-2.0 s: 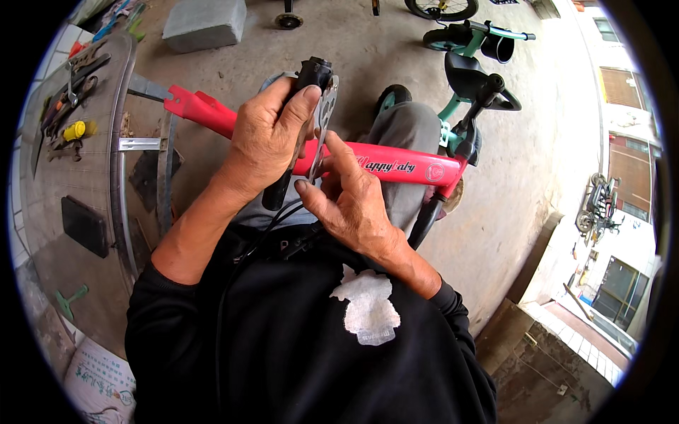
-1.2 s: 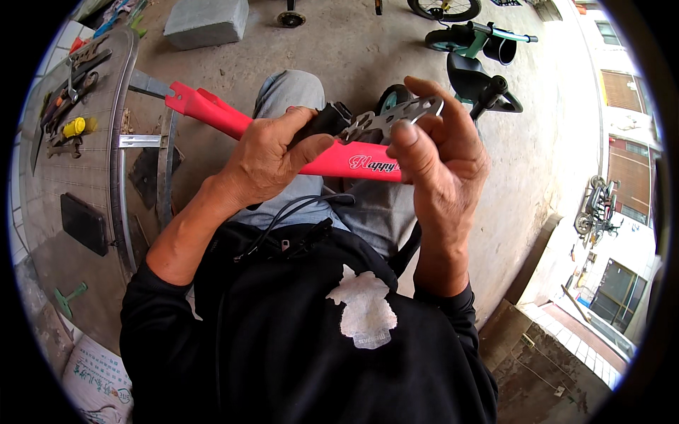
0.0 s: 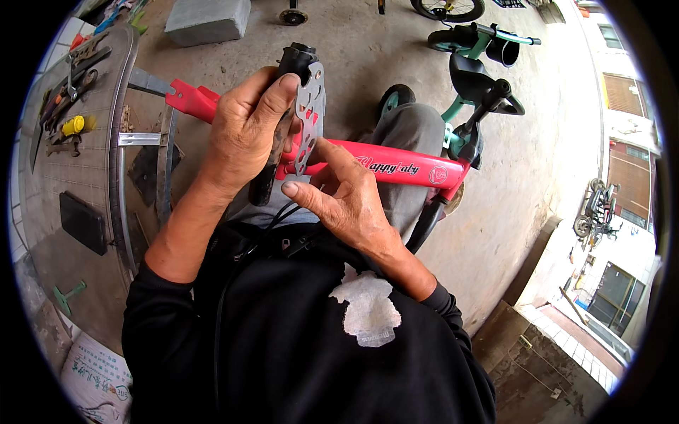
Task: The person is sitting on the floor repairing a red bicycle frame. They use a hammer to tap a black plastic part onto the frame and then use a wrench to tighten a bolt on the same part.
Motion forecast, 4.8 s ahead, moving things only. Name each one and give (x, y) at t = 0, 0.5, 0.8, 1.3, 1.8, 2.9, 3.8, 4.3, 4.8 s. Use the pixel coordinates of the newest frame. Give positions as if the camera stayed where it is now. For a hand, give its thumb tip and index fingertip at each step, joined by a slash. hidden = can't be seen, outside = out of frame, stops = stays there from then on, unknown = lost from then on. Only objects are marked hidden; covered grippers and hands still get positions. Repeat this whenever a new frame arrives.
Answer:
black metal post with clamp: (279, 125) (292, 129) (294, 129) (298, 118) (316, 146) (311, 113) (331, 135) (328, 132) (329, 154)
flat silver multi-hole wrench: (309, 117) (320, 114) (321, 115) (333, 133) (412, 127) (345, 114) (365, 165) (367, 161) (422, 142)
left hand: (293, 80)/(302, 91) (293, 99)/(309, 118) (297, 101)/(312, 121) (315, 114)/(293, 128) (329, 159)/(302, 157) (320, 103)/(328, 116) (352, 141)/(323, 140) (351, 142)/(320, 139) (348, 167)/(320, 161)
right hand: (288, 189)/(309, 142) (296, 177)/(315, 142) (301, 170)/(324, 133) (298, 194)/(346, 123) (407, 144)/(448, 99) (336, 140)/(326, 142) (301, 218)/(339, 199) (311, 205)/(383, 137) (414, 149)/(444, 107)

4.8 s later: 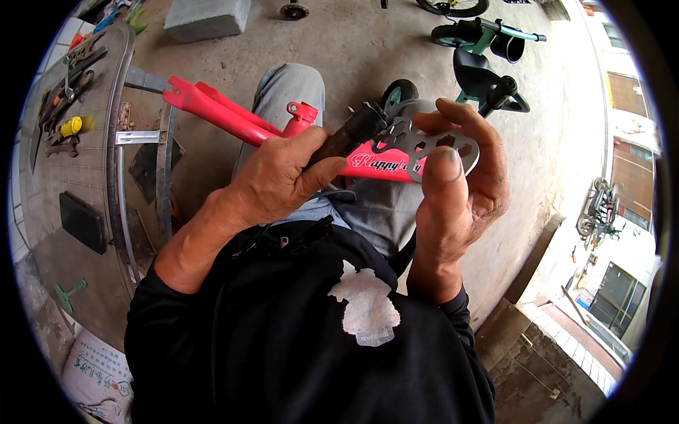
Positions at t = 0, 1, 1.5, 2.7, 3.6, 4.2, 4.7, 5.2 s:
black metal post with clamp: (327, 152) (333, 165) (337, 158) (304, 145) (318, 136) (345, 129) (338, 125) (339, 125)
flat silver multi-hole wrench: (422, 141) (443, 115) (402, 109) (384, 101) (368, 107) (385, 124) (364, 135) (366, 135)
left hand: (346, 166)/(317, 159) (349, 188)/(333, 168) (350, 180)/(346, 162) (282, 113)/(314, 173) (311, 125)/(321, 169) (350, 141)/(339, 145) (338, 128)/(331, 141) (336, 128)/(324, 144)
right hand: (413, 149)/(447, 104) (480, 86)/(456, 80) (427, 75)/(401, 76) (372, 114)/(407, 76) (348, 129)/(374, 107) (361, 141)/(341, 153) (313, 176)/(338, 139) (306, 177)/(327, 165)

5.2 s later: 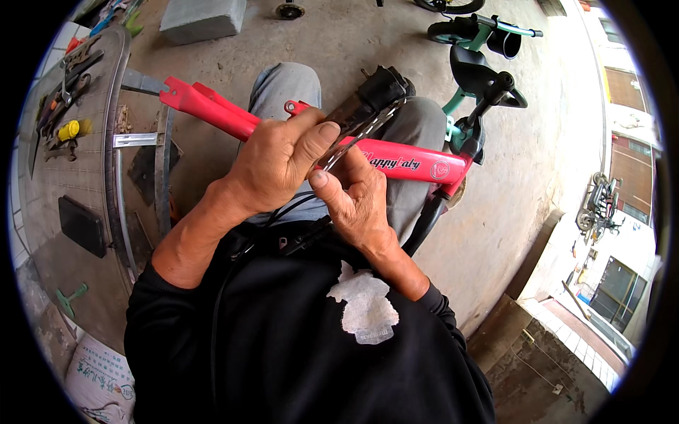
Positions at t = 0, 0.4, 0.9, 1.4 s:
flat silver multi-hole wrench: (363, 132) (357, 142) (362, 160) (358, 153)
left hand: (332, 127)/(320, 142) (331, 135)/(314, 138) (344, 140)/(314, 142) (340, 144)/(312, 144)
right hand: (303, 175)/(324, 163) (301, 181)/(315, 182) (284, 220)/(320, 190) (310, 175)/(390, 120)

